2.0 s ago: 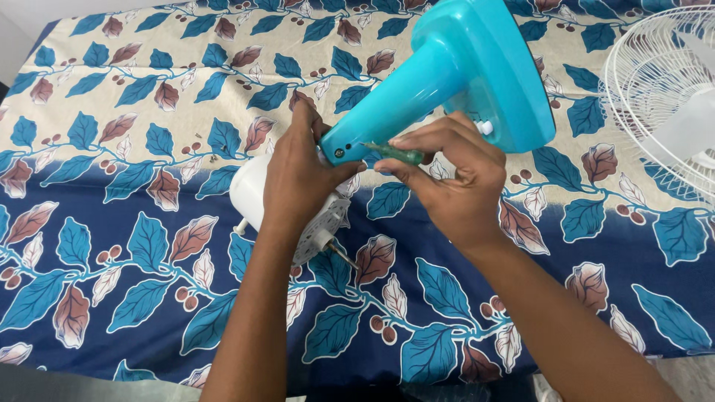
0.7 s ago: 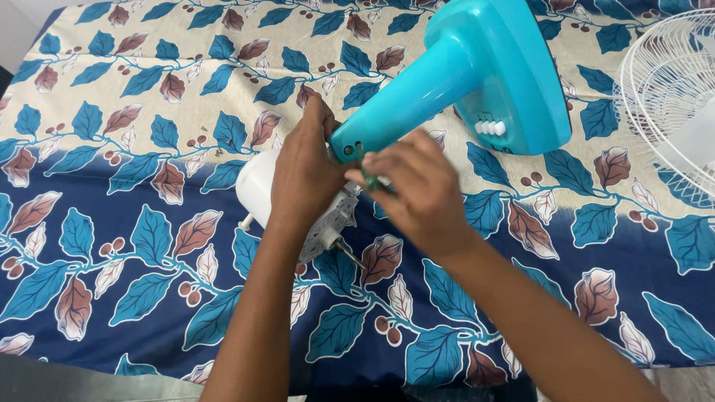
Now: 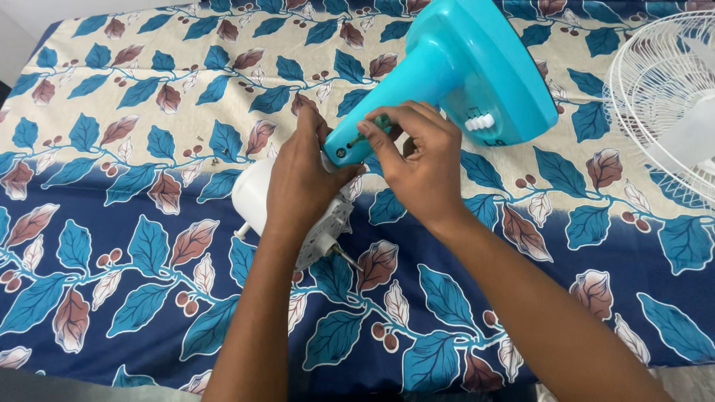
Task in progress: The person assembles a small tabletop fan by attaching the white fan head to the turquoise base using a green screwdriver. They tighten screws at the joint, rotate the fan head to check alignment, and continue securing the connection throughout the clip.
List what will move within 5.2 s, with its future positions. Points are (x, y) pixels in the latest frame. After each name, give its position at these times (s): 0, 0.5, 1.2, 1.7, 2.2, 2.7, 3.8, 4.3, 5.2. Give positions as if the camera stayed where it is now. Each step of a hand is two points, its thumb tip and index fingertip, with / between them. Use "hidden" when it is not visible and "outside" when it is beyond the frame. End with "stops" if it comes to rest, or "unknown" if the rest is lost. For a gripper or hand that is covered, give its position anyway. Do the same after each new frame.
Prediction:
green screwdriver: (375, 126) (354, 165) (411, 171) (406, 189) (401, 207) stops
white wing knob screw: hidden hidden hidden hidden hidden (293, 126) (336, 147) (351, 152) (350, 142)
left hand: (363, 172)/(322, 125) (350, 165)/(316, 119) (362, 170)/(319, 131) (359, 168)/(315, 133) (356, 171)/(317, 134) (297, 136)/(308, 97) (335, 153)/(331, 137) (342, 152)/(341, 149) (364, 164)/(357, 145)
right hand: (364, 128)/(370, 123) (347, 156)/(353, 143) (398, 181)/(401, 172) (382, 182)/(390, 169) (394, 165)/(363, 142) (395, 163)/(365, 142) stops

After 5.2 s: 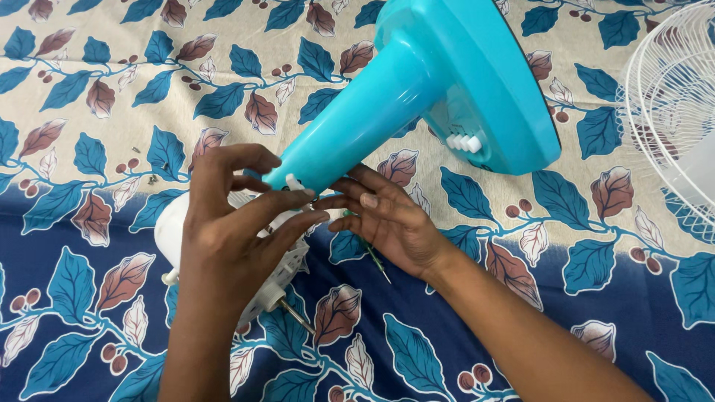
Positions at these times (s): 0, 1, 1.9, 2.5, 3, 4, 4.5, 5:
turquoise fan body with white motor head: (377, 106) (373, 110) (373, 117) (360, 133) (363, 132) (366, 125) stops
left hand: (315, 212)/(304, 190) (274, 181)/(282, 150) (300, 213)/(300, 182) (287, 215)/(279, 196) (278, 212)/(268, 165) (276, 200)/(269, 166) (274, 213)/(271, 156) (278, 202)/(259, 149)
right hand: (365, 198)/(329, 167) (354, 198)/(334, 181) (318, 197)/(313, 169) (310, 233)/(315, 194) (308, 229)/(305, 189) (310, 216)/(321, 176) (307, 228)/(310, 190) (307, 222)/(306, 188)

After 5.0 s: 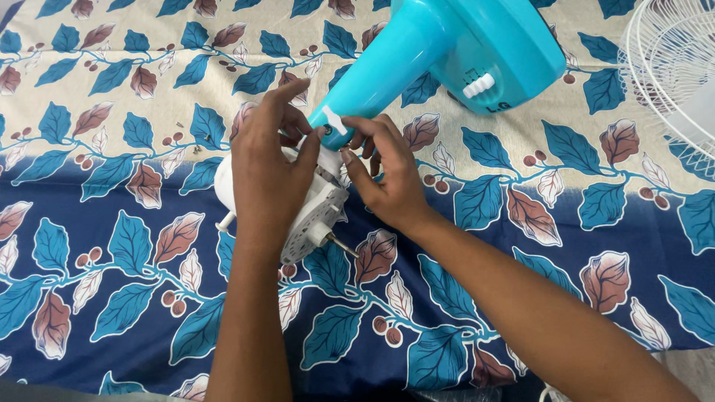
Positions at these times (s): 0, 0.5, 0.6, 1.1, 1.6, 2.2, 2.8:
left hand: (322, 134)/(309, 81) (316, 127)/(300, 75) (314, 122)/(294, 74) (331, 142)/(324, 79) (328, 140)/(313, 78) (338, 149)/(319, 72) (323, 129)/(301, 69)
right hand: (345, 156)/(345, 122) (350, 157)/(351, 117) (352, 153)/(353, 122) (353, 155)/(348, 125) (359, 156)/(348, 130) (351, 167)/(336, 140) (361, 154)/(352, 114)

